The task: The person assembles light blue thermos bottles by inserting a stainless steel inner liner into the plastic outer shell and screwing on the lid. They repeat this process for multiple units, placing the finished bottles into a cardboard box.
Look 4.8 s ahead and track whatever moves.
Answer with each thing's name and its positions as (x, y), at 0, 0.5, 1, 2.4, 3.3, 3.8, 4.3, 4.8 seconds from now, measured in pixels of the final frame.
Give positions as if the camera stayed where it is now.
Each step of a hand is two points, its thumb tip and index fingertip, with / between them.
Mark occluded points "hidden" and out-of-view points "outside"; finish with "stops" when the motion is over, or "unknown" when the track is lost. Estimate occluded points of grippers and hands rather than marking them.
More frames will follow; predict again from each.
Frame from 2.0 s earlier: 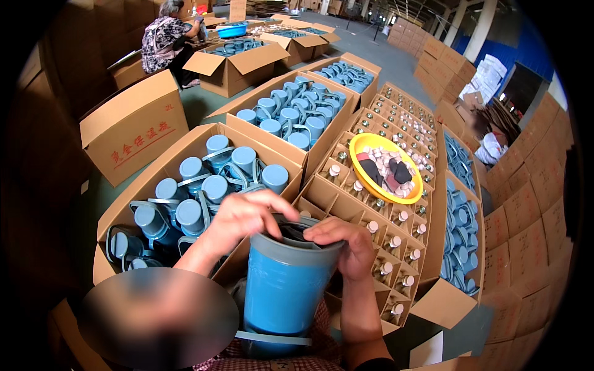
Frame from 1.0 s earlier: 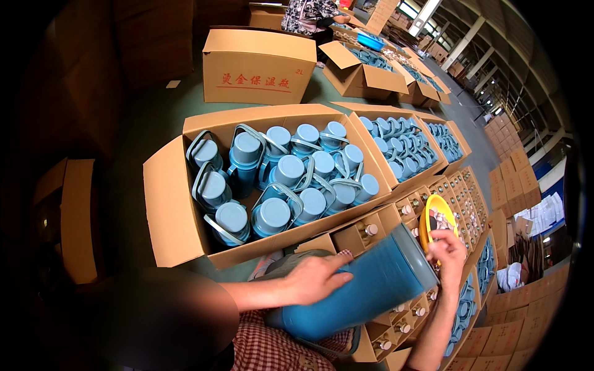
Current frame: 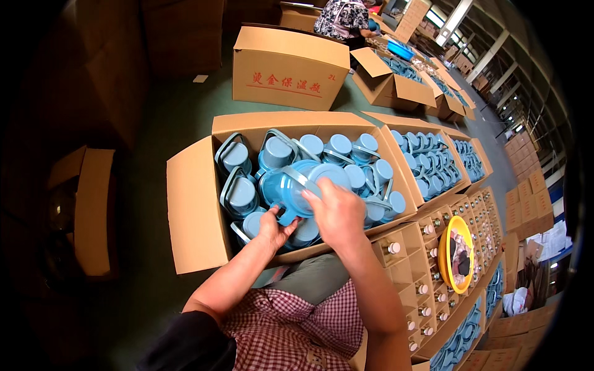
light blue thermos shell with handle: (302, 188) (294, 170) (283, 193) stops
light blue thermos shell with handle: (304, 232) (304, 232) (299, 228) (363, 305) (370, 278) (360, 301) (365, 300) (390, 282)
gray round thermos base cap: hidden hidden hidden (408, 273) (399, 202) (405, 264) (399, 262) (428, 249)
left hand: (276, 208)/(286, 205) (259, 203)/(270, 206) (278, 224)/(283, 222) unknown
right hand: (306, 195)/(321, 196) (276, 172)/(285, 169) (304, 213)/(313, 201) (356, 362)/(354, 353) (384, 363)/(376, 351) (436, 343)/(443, 327) (451, 296)/(450, 261) (448, 255)/(425, 244)

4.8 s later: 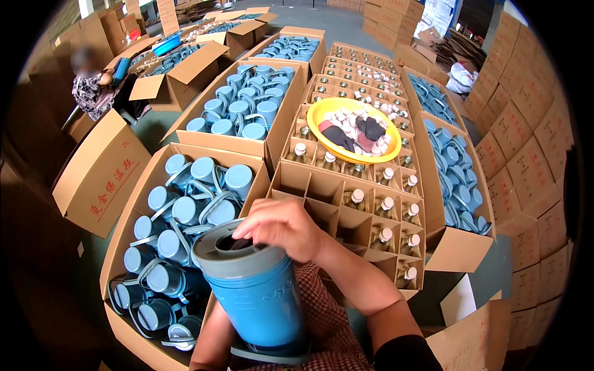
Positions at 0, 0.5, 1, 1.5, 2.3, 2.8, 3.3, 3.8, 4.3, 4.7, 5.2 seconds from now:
light blue thermos shell with handle: (258, 297) (247, 293) (247, 293) (247, 293) (247, 293) (274, 308) (282, 313) (271, 320) (271, 306) (275, 303) (279, 312)
gray round thermos base cap: (238, 246) (217, 191) (219, 211) (149, 195) (170, 196) (257, 256) (266, 271) (249, 272) (259, 253) (264, 253) (259, 246)
shiny silver inner liner: (278, 211) (276, 211) (261, 192) (225, 174) (256, 288) hidden hidden hidden hidden hidden hidden
left hand: (220, 265)/(236, 232) (193, 193)/(199, 184) (219, 223)/(241, 212) (187, 161)/(219, 139) (134, 205)/(142, 186) (242, 299)/(245, 257) (257, 339)/(251, 284) (265, 320)/(242, 291) (268, 290)/(254, 262) (256, 271)/(244, 261) (297, 281)/(280, 268)
right hand: (261, 228)/(242, 231) (275, 208)/(272, 199) (264, 189)/(249, 160) (300, 89)/(294, 60) (281, 281)/(253, 272) (322, 192)/(293, 201) (347, 245)/(315, 251) (284, 304)/(299, 265) (309, 220)/(289, 219) (331, 215)/(292, 213) (320, 198)/(252, 196)

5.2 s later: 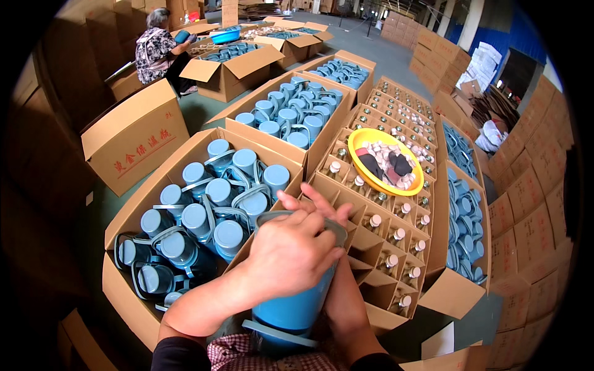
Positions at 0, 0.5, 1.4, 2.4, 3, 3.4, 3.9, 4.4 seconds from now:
light blue thermos shell with handle: (292, 297) (280, 287) (274, 368) (215, 303) (168, 271) (168, 273) (204, 277) (199, 274)
light blue thermos shell with handle: (198, 221) (198, 221) (198, 221) (198, 221) (198, 221) (198, 221) (198, 221) (178, 231)
gray round thermos base cap: (302, 228) (309, 234) (299, 368) (172, 249) hidden hidden hidden hidden
left hand: (329, 260)/(318, 247) (315, 257)/(312, 247) (327, 255)/(340, 252) (208, 294)/(219, 290) (180, 280)/(188, 277) (178, 277)/(183, 280) (189, 217)/(187, 217) (183, 219)/(179, 218)
right hand: (357, 202)/(300, 189) (339, 203)/(313, 216) outside/(296, 368) (274, 370)/(270, 347) (140, 266)/(137, 242) (144, 261)/(142, 244) (205, 278)/(201, 256) (205, 273)/(200, 258)

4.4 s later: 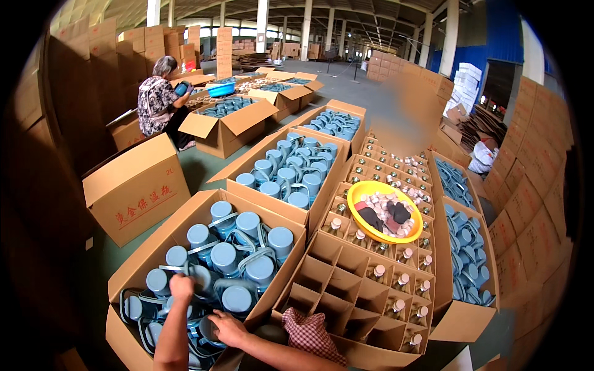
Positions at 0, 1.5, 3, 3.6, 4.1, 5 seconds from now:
light blue thermos shell with handle: (186, 289) (307, 335) (324, 338) (324, 338) (324, 338) (323, 346)
gray round thermos base cap: hidden (314, 288) (278, 220) (231, 288) (264, 233) (333, 302)
shiny silver inner liner: hidden hidden (342, 234) (333, 290) (323, 306) hidden
left hand: (191, 278)/(187, 277) (192, 307)/(256, 256) (313, 220)/(337, 215) (276, 278)/(295, 288) (231, 229)/(233, 218) (321, 353)/(321, 311)
right hand: (216, 330)/(209, 316) (365, 274)/(342, 252) (358, 281)/(342, 255) (370, 281)/(338, 255) (322, 311)/(330, 295) (373, 339)/(363, 300)

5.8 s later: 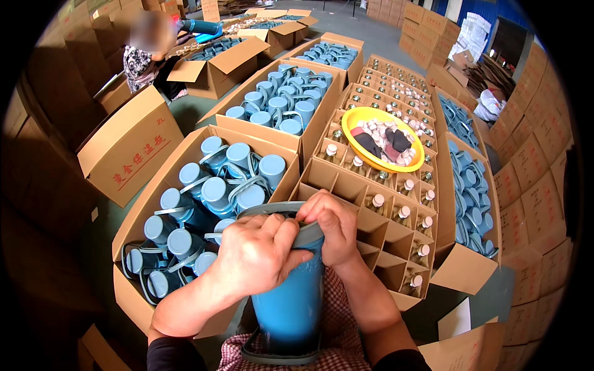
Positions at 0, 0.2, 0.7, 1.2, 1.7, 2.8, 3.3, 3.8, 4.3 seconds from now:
light blue thermos shell with handle: (288, 288) (284, 291) (279, 288) (278, 286) (284, 283) (304, 310) (241, 283) (181, 263) (181, 238)
gray round thermos base cap: (283, 221) (277, 224) (271, 222) (274, 226) (287, 226) (338, 263) (201, 226) (138, 197) hidden
left hand: (306, 259)/(290, 231) (291, 249)/(280, 228) (285, 246)/(270, 230) (292, 257)/(273, 234) (247, 227)/(263, 226) (279, 281)/(290, 281) (227, 292)/(234, 284) (190, 258)/(192, 245) (195, 252)/(211, 252)
right hand: (322, 210)/(312, 220) (299, 208)/(297, 215) (306, 200)/(294, 218) (331, 184)/(307, 211) (358, 206)/(306, 218) (343, 256)/(339, 240) (309, 343)/(300, 306) (233, 342)/(204, 291) (177, 229)/(181, 207)

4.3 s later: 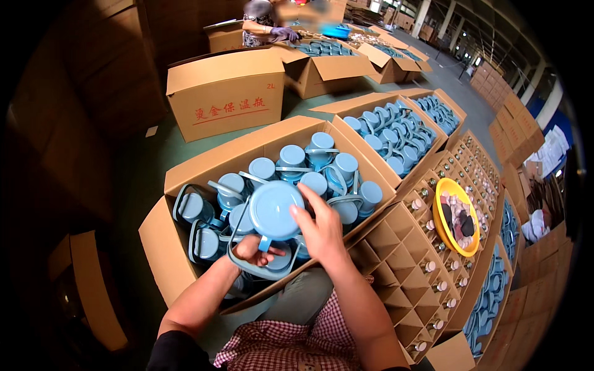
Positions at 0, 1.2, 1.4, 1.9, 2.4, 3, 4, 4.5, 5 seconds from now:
light blue thermos shell with handle: (276, 215) (335, 195) stops
light blue thermos shell with handle: hidden (313, 229) (316, 224) (355, 224) (375, 315) (424, 310) (391, 303) stops
gray round thermos base cap: hidden hidden hidden (434, 237) (397, 256) (430, 267) (395, 224) (410, 225) (410, 191)
shiny silver inner liner: (418, 348) (418, 348) (418, 348) (418, 348) (418, 348) (418, 348) (419, 345) (492, 280) (483, 234)
left hand: (268, 230)/(281, 238) (311, 225)/(308, 215) (309, 218)/(304, 205) (227, 227)/(225, 207) (320, 324)/(327, 323) (391, 238)/(410, 201) (382, 201)/(387, 207) (418, 240)/(427, 254) (453, 193)/(464, 201)
right hand: (293, 210)/(302, 189) (347, 247)/(344, 240) (342, 259)/(340, 250) (422, 235)/(416, 225) (388, 257)/(389, 249) (471, 284)/(450, 231) (407, 345)/(419, 341) (483, 280)/(502, 258) (511, 229)/(509, 197)

